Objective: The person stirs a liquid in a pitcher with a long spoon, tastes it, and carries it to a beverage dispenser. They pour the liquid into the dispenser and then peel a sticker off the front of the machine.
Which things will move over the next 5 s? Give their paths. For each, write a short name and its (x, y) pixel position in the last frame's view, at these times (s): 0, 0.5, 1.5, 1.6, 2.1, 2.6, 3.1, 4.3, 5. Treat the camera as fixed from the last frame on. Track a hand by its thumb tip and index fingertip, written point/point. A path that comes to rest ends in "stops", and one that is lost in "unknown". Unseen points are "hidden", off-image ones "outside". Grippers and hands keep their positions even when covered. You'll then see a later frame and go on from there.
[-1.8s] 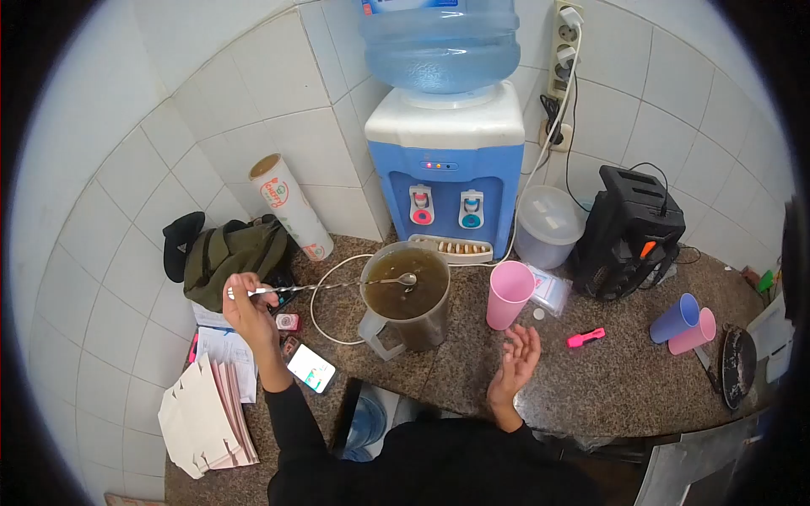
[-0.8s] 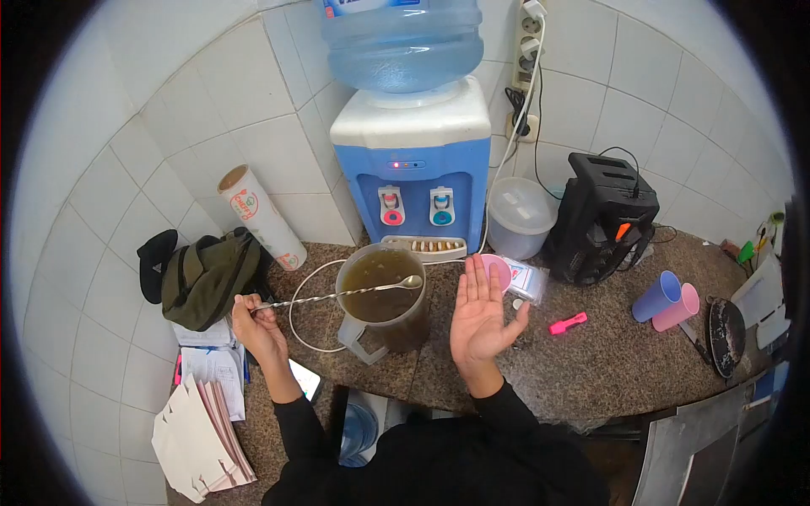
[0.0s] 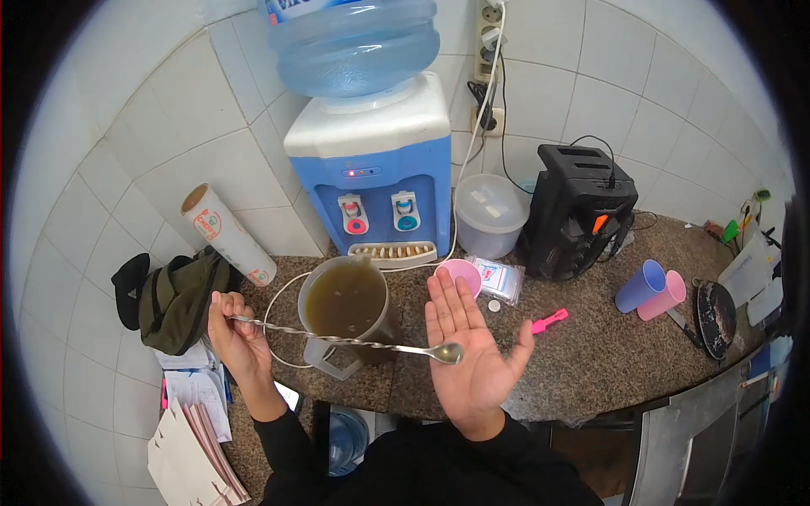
long twisted metal spoon: (342, 340) (350, 369) (331, 390) (328, 396) (310, 418) (202, 403) (262, 352) (450, 302) (701, 470)
pink plastic cup: (461, 277) (461, 277) (461, 277) (461, 277) (461, 277) (461, 277) (461, 277) (466, 295) (699, 451)
left hand: (210, 294)/(223, 311) (210, 282)/(223, 303) (164, 290)/(184, 314) (156, 298)/(179, 319) (137, 331)/(154, 351) (134, 357)/(140, 366) (180, 382)/(189, 391) (435, 289)/(433, 292) (476, 333)/(477, 324)
right hand: (537, 316)/(457, 276) (552, 338)/(463, 295) unknown

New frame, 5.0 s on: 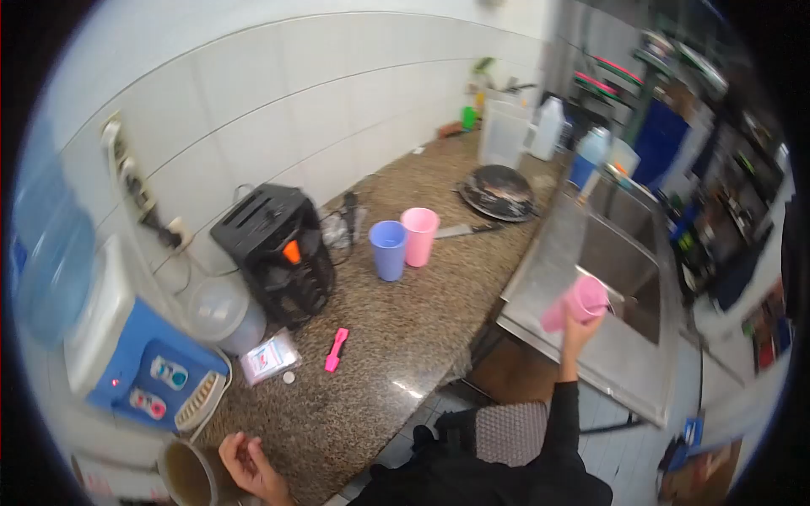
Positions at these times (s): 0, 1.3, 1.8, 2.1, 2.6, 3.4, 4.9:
translucent plastic pitcher: (199, 476) (200, 478) (209, 460) (208, 457) (202, 458) outside hidden
left hand: (246, 442)/(241, 436) outside outside outside outside outside unknown
right hand: (568, 302)/(599, 295) (427, 351)/(421, 321) (180, 412)/(178, 427) (178, 408)/(177, 428) (176, 414)/(171, 433) outside unknown

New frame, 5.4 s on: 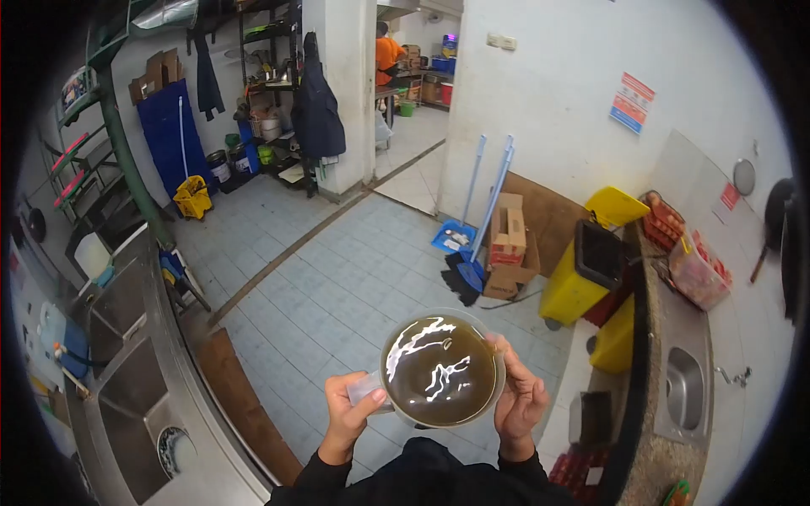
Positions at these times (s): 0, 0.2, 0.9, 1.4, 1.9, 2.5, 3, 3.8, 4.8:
translucent plastic pitcher: (440, 369) (393, 253) (348, 116) (369, 90) (390, 77) (419, 67) (443, 65) (473, 65) (495, 66)
left hand: (378, 390)/(370, 404) (346, 267)/(341, 284) (328, 121)/(322, 128) (355, 93)/(352, 97) (380, 77)/(379, 80) (411, 68)/(409, 70) (435, 65)/(434, 67) (467, 64)/(466, 65) (490, 66)/(490, 67)
right hand: (544, 382)/(497, 343) (479, 258)/(441, 240) (375, 111)/(370, 113) (387, 88)/(383, 89) (404, 75)/(402, 78) (430, 67)/(428, 67) (451, 64)/(450, 66) (480, 65)/(478, 66) (500, 67)/(499, 67)

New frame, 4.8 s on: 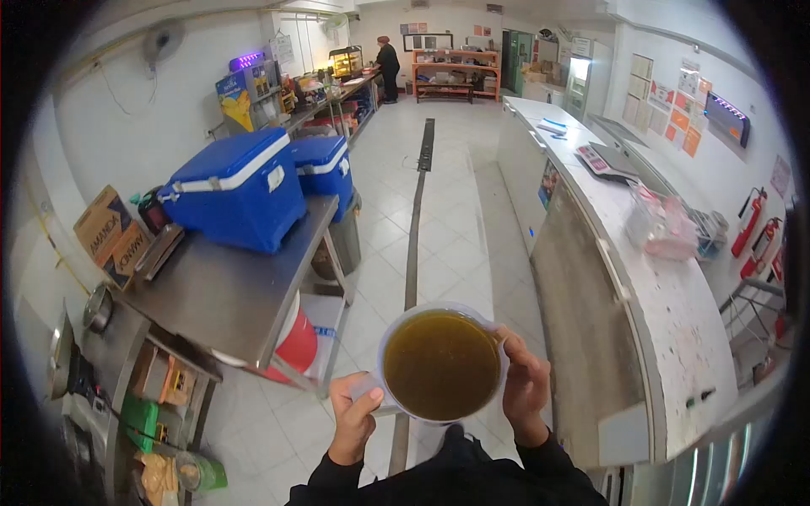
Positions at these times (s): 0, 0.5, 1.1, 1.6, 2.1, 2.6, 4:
translucent plastic pitcher: (442, 363) (419, 148) (385, 96) (359, 87) (336, 82) (312, 81) (286, 86)
left hand: (379, 389)/(373, 402) (393, 159)/(391, 168) (372, 101)/(372, 107) (352, 92)/(352, 96) (331, 86)/(331, 89) (310, 85)/(311, 87) (292, 77)/(294, 79)
right hand: (537, 362)/(498, 335) (460, 137)/(441, 138) (407, 87)/(397, 92) (374, 79)/(366, 84) (347, 75)/(341, 79) (320, 75)/(314, 79) (290, 92)/(285, 97)

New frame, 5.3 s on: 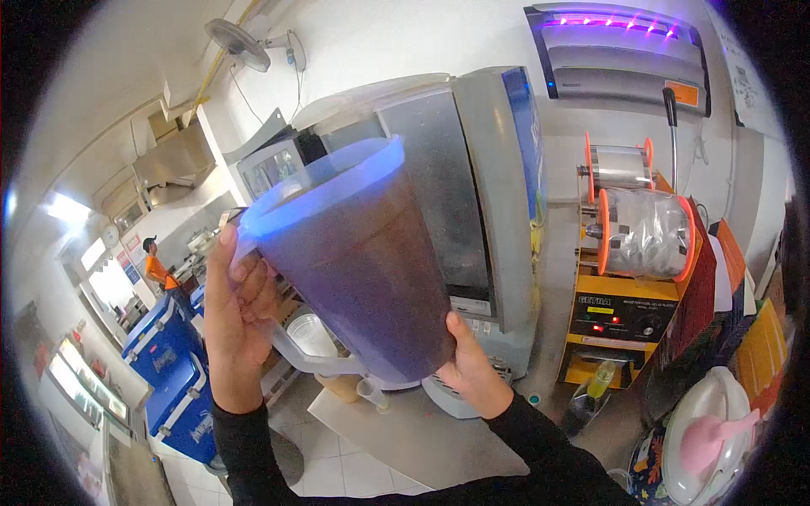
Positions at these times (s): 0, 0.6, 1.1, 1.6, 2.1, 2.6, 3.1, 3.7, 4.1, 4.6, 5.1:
translucent plastic pitcher: (354, 266) (373, 208) (393, 190) (391, 178) (380, 174) (379, 174) (383, 176) (382, 217) (381, 219) (378, 222) (376, 225)
left hand: (222, 227)/(234, 274) (232, 147)/(239, 193) (252, 111)/(257, 155) (251, 92)/(258, 121) (237, 73)/(245, 104) (233, 62)/(241, 94) (229, 54)/(243, 87) (228, 67)/(236, 71) unknown
right hand: (448, 314)/(420, 296) (458, 257)/(418, 249) (461, 238)/(420, 233) (465, 228)/(422, 221) (461, 226)/(414, 219) (465, 223)/(411, 219) (469, 221)/(414, 214) (476, 210)/(412, 214) unknown

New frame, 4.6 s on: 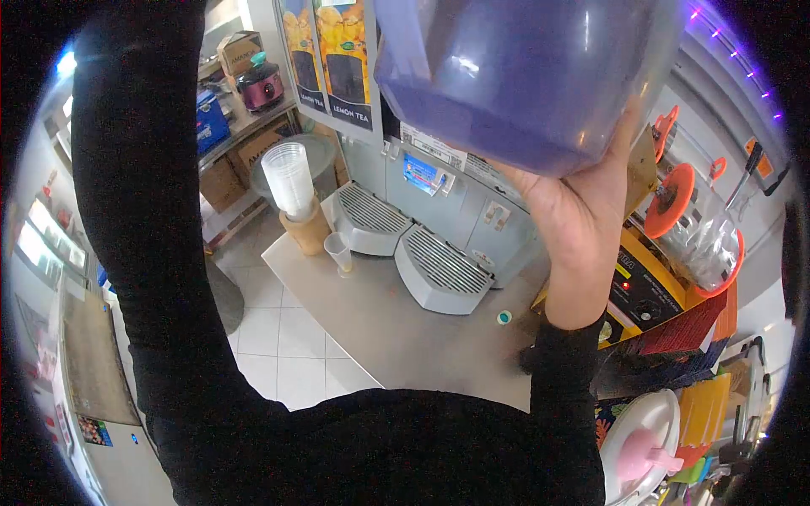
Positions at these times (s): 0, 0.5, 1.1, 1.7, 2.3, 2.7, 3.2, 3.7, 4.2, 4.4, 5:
translucent plastic pitcher: (538, 17) (544, 15) outside outside outside outside outside outside outside outside outside

